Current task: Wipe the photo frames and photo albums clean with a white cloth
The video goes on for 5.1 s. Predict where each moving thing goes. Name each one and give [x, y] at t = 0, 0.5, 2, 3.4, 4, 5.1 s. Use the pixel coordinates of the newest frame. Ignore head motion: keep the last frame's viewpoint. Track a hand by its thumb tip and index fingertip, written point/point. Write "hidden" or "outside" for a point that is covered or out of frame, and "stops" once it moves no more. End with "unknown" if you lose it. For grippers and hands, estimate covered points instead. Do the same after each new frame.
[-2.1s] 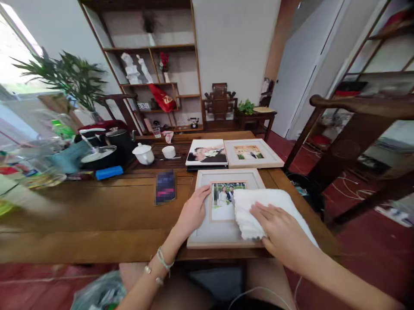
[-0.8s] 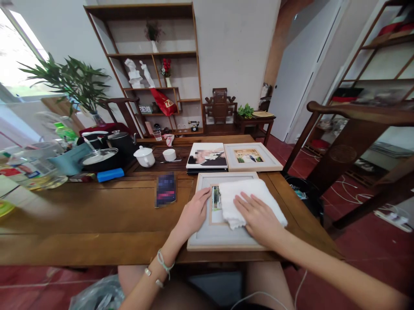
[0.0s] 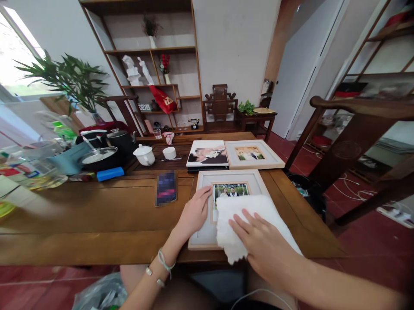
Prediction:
white cloth: [251, 224] [246, 201] [237, 197] [254, 173] [219, 173] [250, 205]
right hand: [249, 248]/[229, 223] [244, 216]/[229, 199] [230, 201]/[229, 201] [257, 181]/[241, 178] [220, 181]/[210, 182] [256, 225]/[232, 206]

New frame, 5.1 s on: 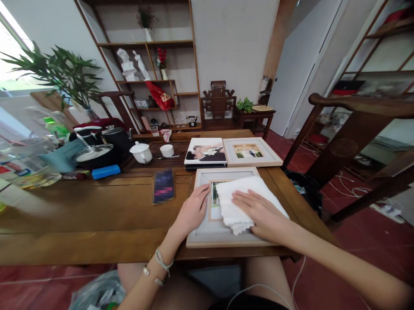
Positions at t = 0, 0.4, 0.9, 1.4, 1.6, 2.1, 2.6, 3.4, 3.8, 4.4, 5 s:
white cloth: [248, 202] [246, 169] [255, 227] [246, 172] [231, 171] [246, 228] [252, 180] [225, 225] [237, 230] [270, 214] [252, 218]
right hand: [254, 222]/[230, 204] [246, 181]/[234, 166] [264, 245]/[235, 222] [250, 186]/[233, 170] [235, 184]/[220, 169] [255, 248]/[228, 222] [249, 192]/[238, 176] [206, 239]/[202, 214] [219, 242]/[210, 225] [281, 240]/[243, 223] [252, 242]/[228, 227]

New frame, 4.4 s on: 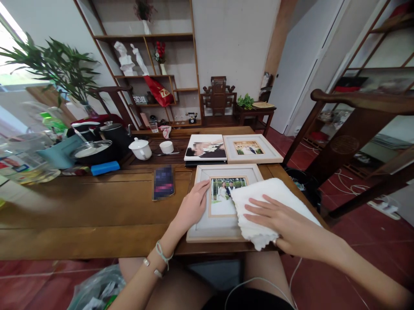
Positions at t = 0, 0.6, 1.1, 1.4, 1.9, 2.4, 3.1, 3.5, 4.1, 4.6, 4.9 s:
white cloth: [270, 210] [252, 213] [283, 206] [262, 182] [264, 220] [249, 202] [235, 214] [237, 199] [253, 155] [253, 180] [244, 202]
right hand: [280, 235]/[244, 218] [252, 237]/[228, 222] [298, 220]/[264, 207] [267, 202]/[248, 183] [266, 234]/[246, 207] [253, 222]/[234, 199] [252, 241]/[223, 215] [252, 217]/[227, 201] [264, 175]/[247, 157] [251, 194]/[238, 181] [250, 220]/[229, 203]

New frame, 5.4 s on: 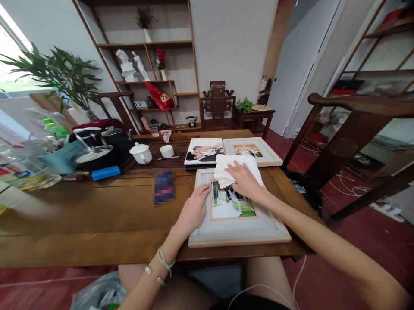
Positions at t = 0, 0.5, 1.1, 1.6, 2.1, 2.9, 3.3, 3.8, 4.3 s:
white cloth: [237, 171] [242, 205] [258, 184] [250, 240] [248, 180] [255, 235] [239, 203] [250, 207] [211, 165]
right hand: [238, 183]/[226, 170] [264, 211]/[246, 208] [255, 199]/[242, 185] [259, 268]/[227, 239] [251, 196]/[235, 182] [274, 260]/[235, 234] [238, 224]/[223, 198] [244, 222]/[230, 212] [225, 175]/[204, 169]

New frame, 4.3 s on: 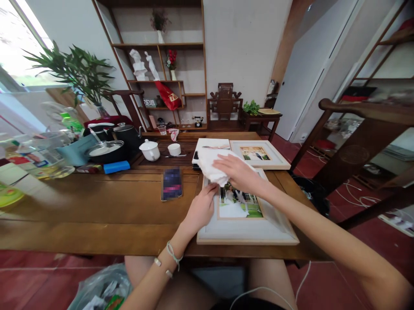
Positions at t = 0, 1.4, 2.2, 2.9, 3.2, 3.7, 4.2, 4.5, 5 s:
white cloth: [221, 165] [240, 161] [244, 221] [261, 178] [253, 217] [255, 172] [241, 232] [246, 209] [259, 179]
right hand: [233, 176]/[214, 168] [245, 176]/[228, 161] [257, 236]/[228, 219] [260, 190]/[247, 178] [254, 237]/[237, 215] [255, 187]/[243, 172] [251, 257]/[225, 229] [251, 227]/[234, 209] [257, 192]/[245, 183]

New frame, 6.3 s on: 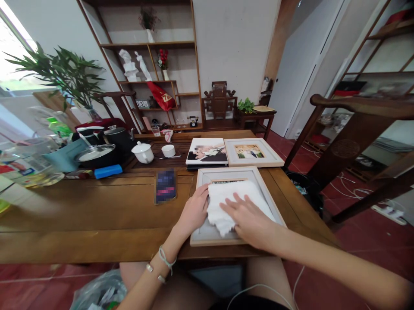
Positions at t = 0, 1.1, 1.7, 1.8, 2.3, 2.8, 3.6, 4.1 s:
white cloth: [236, 205] [228, 239] [254, 171] [255, 175] [257, 239] [248, 165] [244, 201] [236, 192]
right hand: [238, 220]/[222, 205] [216, 252]/[211, 236] [255, 181]/[244, 173] [255, 187]/[244, 179] [271, 260]/[240, 231] [250, 178]/[239, 164] [255, 220]/[230, 202] [236, 207]/[220, 191]

